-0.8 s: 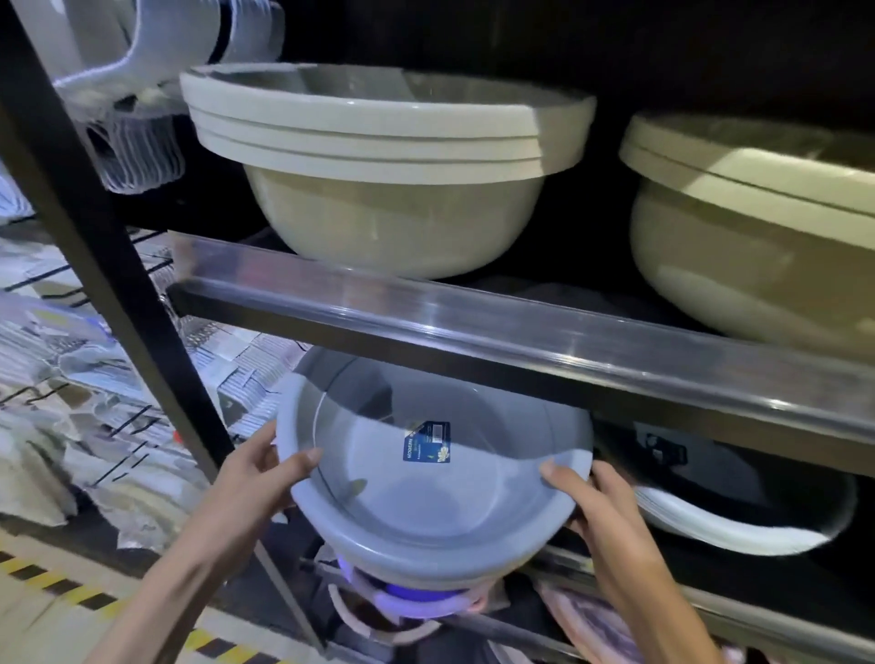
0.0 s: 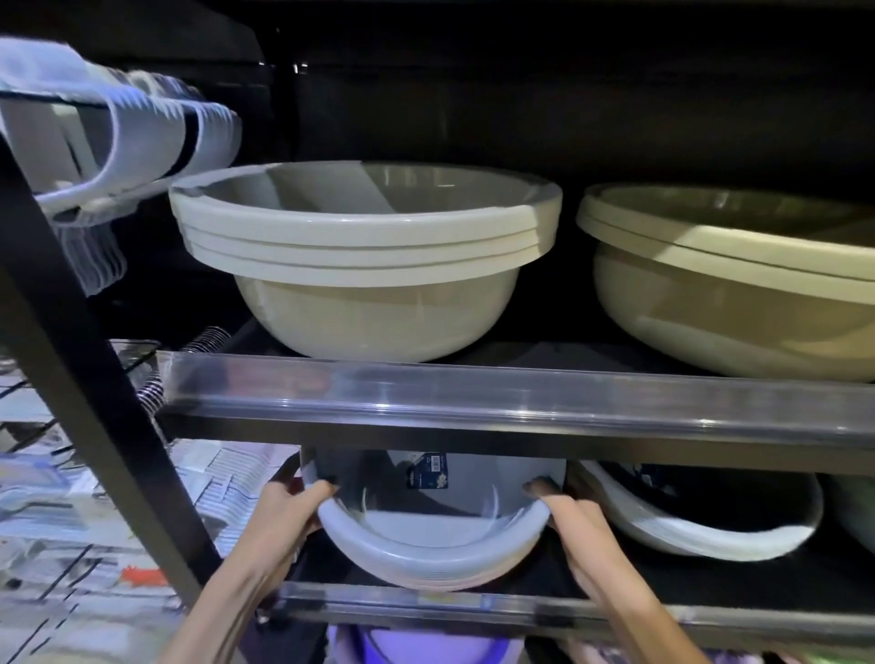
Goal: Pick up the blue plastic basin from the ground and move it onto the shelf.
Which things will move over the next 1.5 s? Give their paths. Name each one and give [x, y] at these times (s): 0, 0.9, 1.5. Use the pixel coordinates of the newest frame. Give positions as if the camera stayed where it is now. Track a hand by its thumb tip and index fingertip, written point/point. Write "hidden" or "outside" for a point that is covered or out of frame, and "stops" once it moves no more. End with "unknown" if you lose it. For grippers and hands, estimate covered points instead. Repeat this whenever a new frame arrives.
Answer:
left hand: [335, 491]/[335, 506] [345, 527]/[330, 495] [358, 501]/[339, 508]
right hand: [529, 499]/[522, 489] [500, 519]/[515, 524] [501, 486]/[518, 463]

